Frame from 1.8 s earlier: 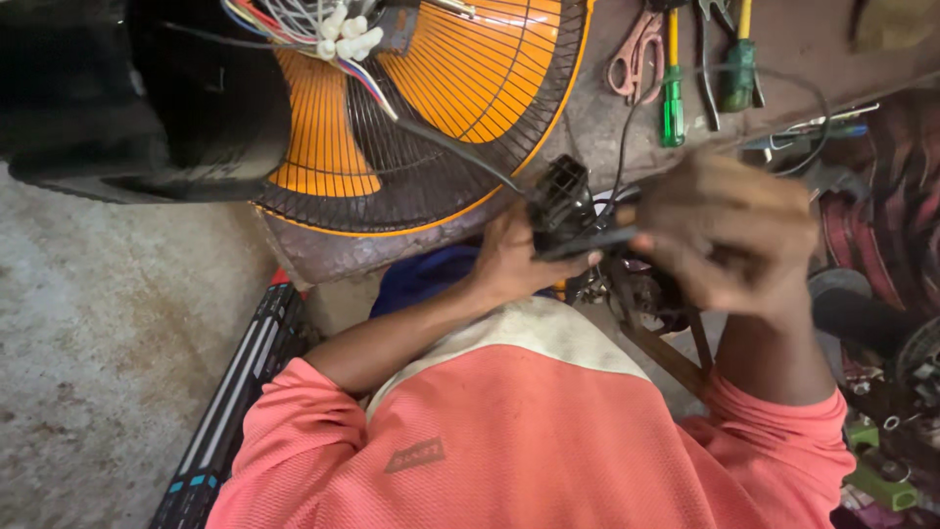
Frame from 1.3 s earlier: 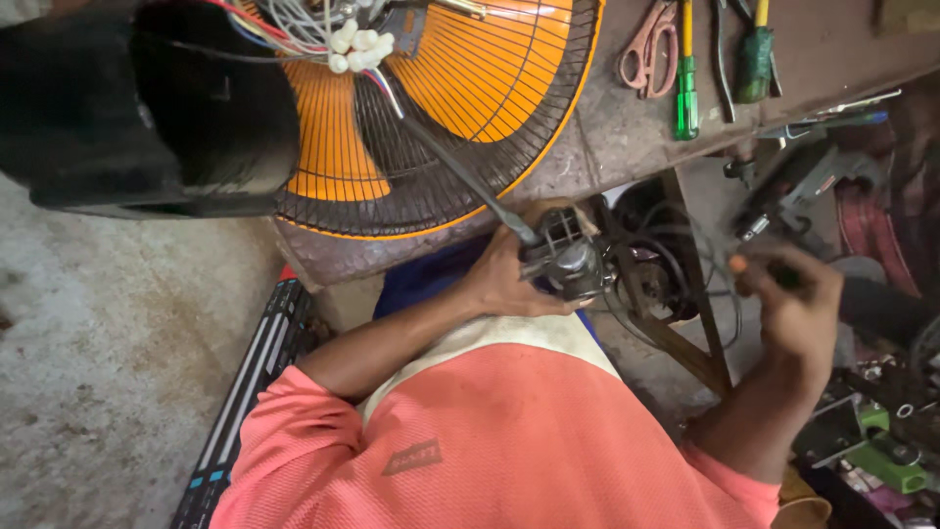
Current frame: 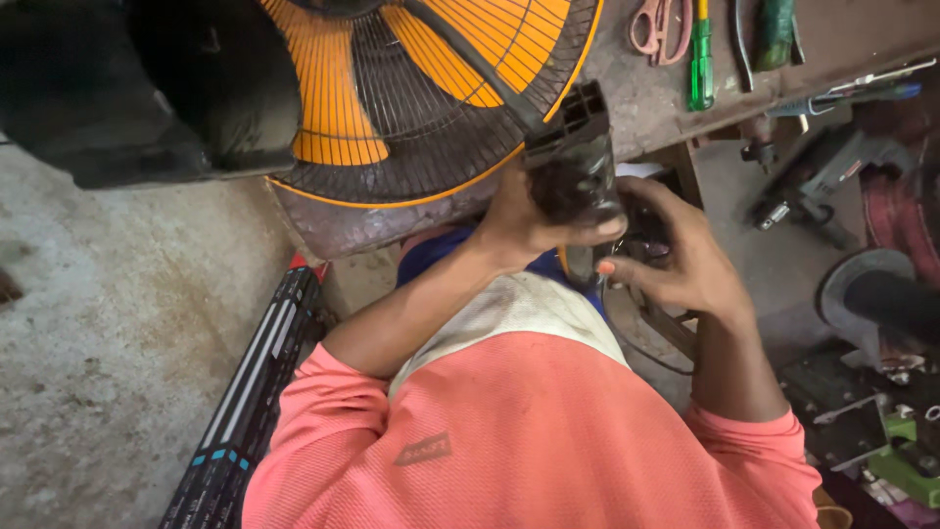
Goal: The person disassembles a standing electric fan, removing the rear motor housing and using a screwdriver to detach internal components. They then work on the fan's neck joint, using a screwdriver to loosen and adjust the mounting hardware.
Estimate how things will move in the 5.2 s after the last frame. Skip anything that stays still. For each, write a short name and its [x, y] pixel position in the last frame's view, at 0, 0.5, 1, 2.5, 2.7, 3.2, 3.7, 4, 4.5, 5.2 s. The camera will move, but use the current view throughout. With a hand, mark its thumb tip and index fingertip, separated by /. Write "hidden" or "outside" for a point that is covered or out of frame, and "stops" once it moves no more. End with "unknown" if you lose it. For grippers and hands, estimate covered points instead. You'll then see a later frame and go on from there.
black fan neck and column: [576, 179] [585, 156] [595, 150] [584, 138] [581, 135] [585, 137] [584, 140] [575, 170] [562, 179] [564, 190]
black knob bolt: [561, 243] [630, 185] [629, 176] [627, 169] [629, 162] [635, 168] [633, 171] hidden hidden hidden
left hand: [610, 237]/[602, 170] [629, 217]/[594, 146] [640, 218]/[582, 127] [633, 192]/[583, 123] [629, 187]/[583, 127] [624, 198]/[588, 132] [618, 199]/[592, 156] [600, 223]/[601, 160] [573, 243]/[597, 157] [565, 239]/[596, 144]
right hand: [606, 270]/[619, 187] [600, 202]/[654, 158] [612, 207]/[661, 136] [619, 187]/[640, 146] [611, 190]/[640, 154] [611, 193]/[663, 158] [603, 200]/[669, 135] [585, 255]/[637, 135] [577, 264]/[644, 146] [624, 184]/[624, 155]

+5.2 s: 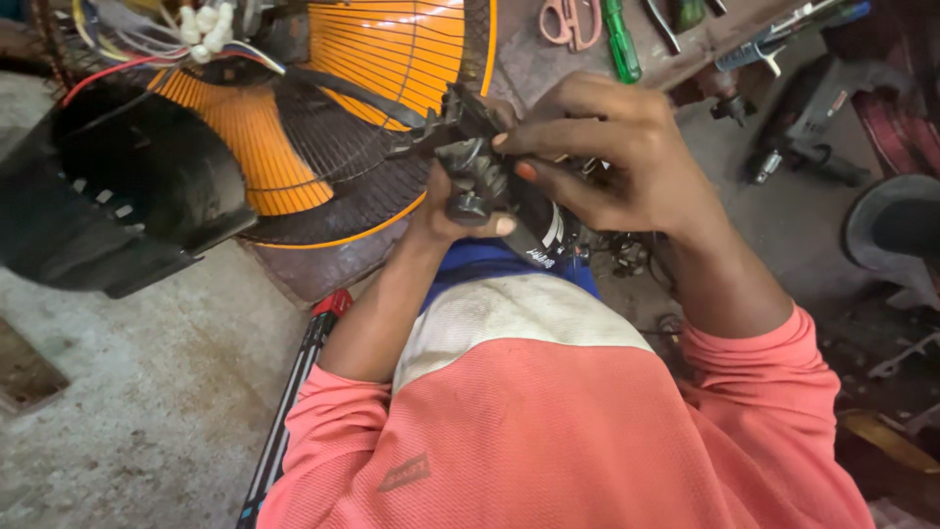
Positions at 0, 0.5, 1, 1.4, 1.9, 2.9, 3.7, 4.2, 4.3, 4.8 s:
black fan neck and column: [492, 184] [502, 156] [524, 150] [550, 177] [567, 201] [535, 147] [530, 156] [508, 148] [505, 149] [519, 132]
black knob bolt: hidden hidden [541, 172] [548, 248] [548, 248] hidden [567, 190] [574, 167] [581, 163] [592, 157]
left hand: [508, 231]/[510, 130] [544, 201]/[524, 130] [567, 191]/[512, 112] [578, 226]/[533, 141] [591, 249]/[566, 170] [563, 197]/[515, 117] [568, 204]/[503, 110] [543, 193]/[487, 109] [547, 196]/[480, 111] [565, 190]/[485, 95]
right hand: [530, 163]/[512, 137] [534, 168]/[523, 123] [542, 147]/[544, 111] [350, 115]/[305, 50] outside [614, 146]/[618, 96] [579, 182]/[606, 118] [528, 202]/[559, 164] [528, 204]/[570, 161] [543, 183]/[582, 135]

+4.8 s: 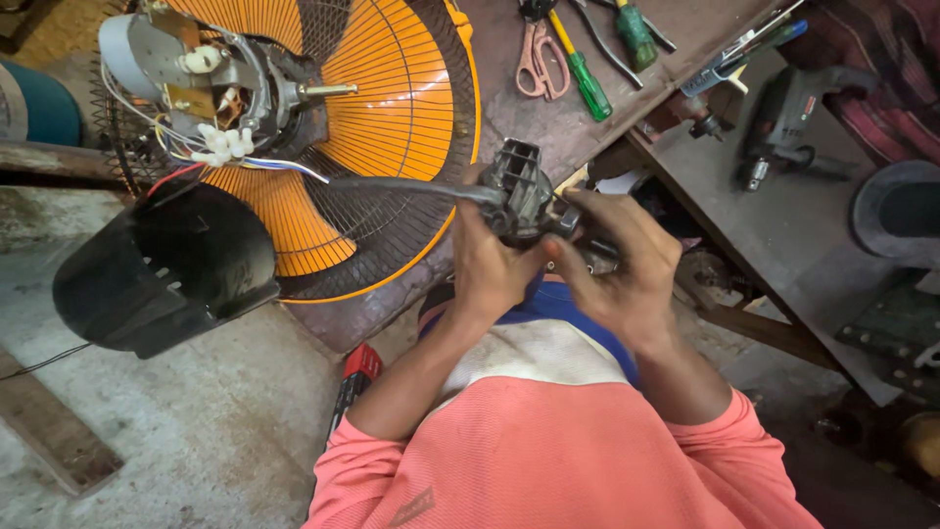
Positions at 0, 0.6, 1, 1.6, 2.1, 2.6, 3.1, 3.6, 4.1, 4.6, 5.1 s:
black fan neck and column: [520, 198] [502, 209] [511, 209] [455, 187] [466, 208] [472, 204] [467, 213] [464, 210] [472, 205] [477, 216] [483, 214]
black knob bolt: [567, 217] [669, 16] [616, 7] stops
screwdriver with bright green handle and yellow shaft: [571, 51] [571, 51] [571, 51] [571, 51] [580, 48] [803, 139] [683, 247] [658, 242] [613, 255] [568, 228] [598, 178]
left hand: [568, 241]/[485, 172] [539, 232]/[512, 192] [489, 228]/[496, 149] [489, 183]/[416, 157] [491, 202]/[425, 164] [500, 216]/[452, 165] [509, 234]/[465, 173] [494, 236]/[459, 177] [486, 189]/[458, 157] [476, 182]/[454, 155] [482, 180]/[457, 158]
right hand: [547, 238]/[573, 194] [651, 2]/outside [547, 267]/[528, 171] [505, 243]/[503, 163] [606, 108]/[617, 76] [733, 66]/[774, 27] [762, 177]/[813, 134] [801, 269]/[864, 237] [724, 224]/[773, 184] [725, 139]/[773, 84] [682, 62]/[714, 5]

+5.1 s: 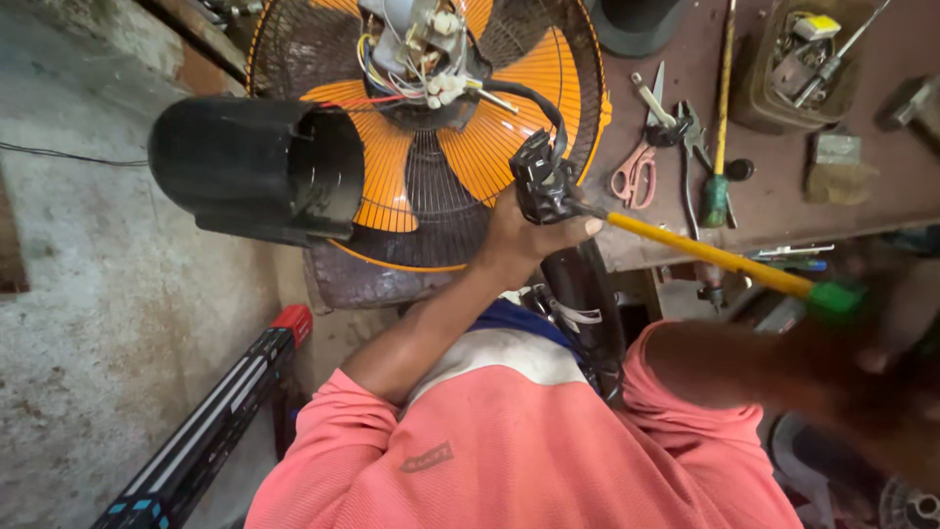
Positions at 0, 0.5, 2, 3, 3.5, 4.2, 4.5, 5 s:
black fan neck and column: [570, 253] [564, 275] [551, 273] [560, 287] [554, 297] [542, 282] [547, 277] [546, 272]
screwdriver with bright green handle and yellow shaft: [756, 270] [748, 249] [725, 267] [721, 269] [681, 219] [644, 226] [623, 212] [625, 195]
left hand: [591, 227]/[574, 200] [584, 239]/[555, 221] [567, 263]/[553, 239] [544, 248]/[555, 235] [489, 210]/[545, 225] [453, 190]/[513, 188] [462, 185]/[511, 184] [469, 185]/[507, 190]
right hand: [855, 229]/[900, 208] [770, 226]/[798, 207] [684, 264]/[709, 232] [652, 264]/[659, 242] [609, 228]/[616, 203] [601, 225]/[623, 196] [578, 208]/[595, 180] [586, 197]/[620, 158]

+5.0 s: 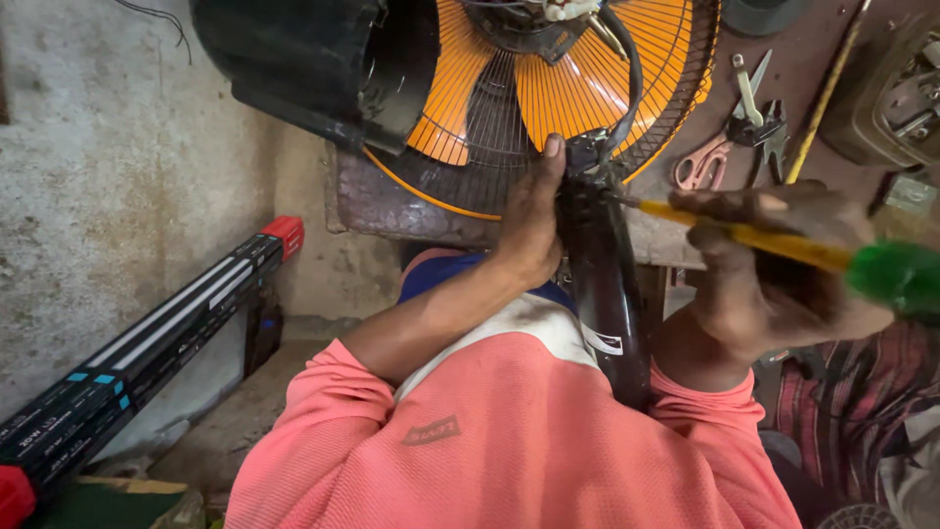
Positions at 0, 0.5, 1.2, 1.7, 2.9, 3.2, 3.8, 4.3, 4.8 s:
screwdriver with bright green handle and yellow shaft: [793, 247] [811, 227] [846, 256] [842, 254] [853, 288] [844, 265] [841, 277] [834, 256] [822, 278]
left hand: [552, 145]/[589, 161] [545, 145]/[585, 156] [545, 152]/[596, 169] [550, 154]/[595, 169] [537, 152]/[619, 170] [531, 147]/[613, 169] [533, 144]/[601, 172] [537, 144]/[609, 164] [537, 184]/[562, 187]
right hand: [724, 223]/[789, 193] [728, 209]/[780, 180] [729, 220]/[771, 197] [733, 227]/[759, 205] [730, 246]/[760, 212] [729, 230]/[764, 205] [714, 243]/[752, 213] [723, 236]/[754, 209] [721, 240]/[749, 223]

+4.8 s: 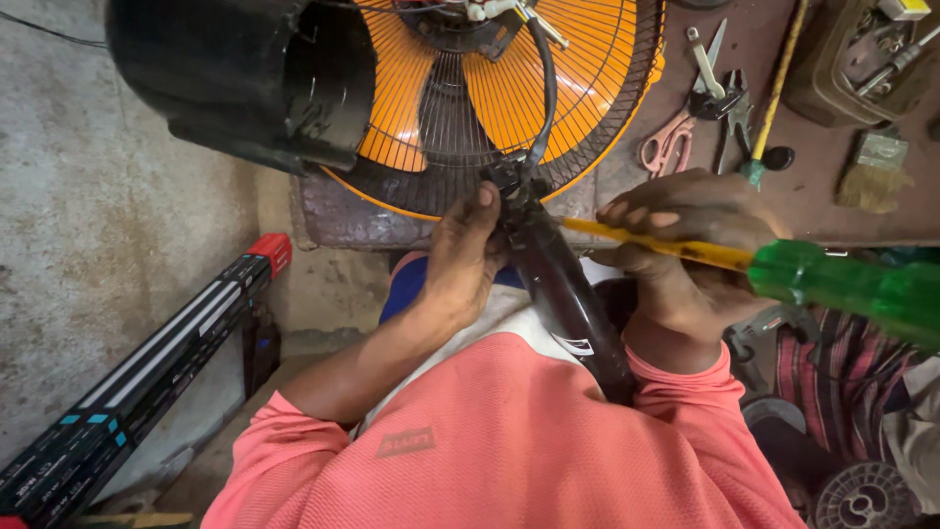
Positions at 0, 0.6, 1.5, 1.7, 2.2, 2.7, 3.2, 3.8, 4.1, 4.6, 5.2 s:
black fan neck and column: [554, 276] [585, 262] [623, 261] [624, 258] [627, 250] stops
screwdriver with bright green handle and yellow shaft: [734, 259] [812, 235] [888, 240] [867, 255] [894, 257] [898, 251] [891, 275] [897, 267] [894, 269] [875, 266] [855, 266]
left hand: [484, 191]/[512, 191] [525, 169]/[539, 187] [578, 151]/[590, 155] [578, 145]/[606, 154] [572, 139]/[616, 152] [575, 130]/[620, 134] [585, 129]/[620, 143] [582, 128]/[619, 138] [581, 128]/[619, 133] [577, 125]/[617, 143] [578, 122]/[619, 132]
right hand: [638, 232]/[664, 212] [731, 226]/[764, 188] [800, 220]/[863, 202] [785, 219]/[847, 197] [821, 218]/[882, 196] [810, 229]/[868, 201] [803, 238]/[856, 208] [827, 232]/[894, 213] [822, 244]/[895, 218] [813, 234]/[876, 206] [915, 338]/[882, 255]

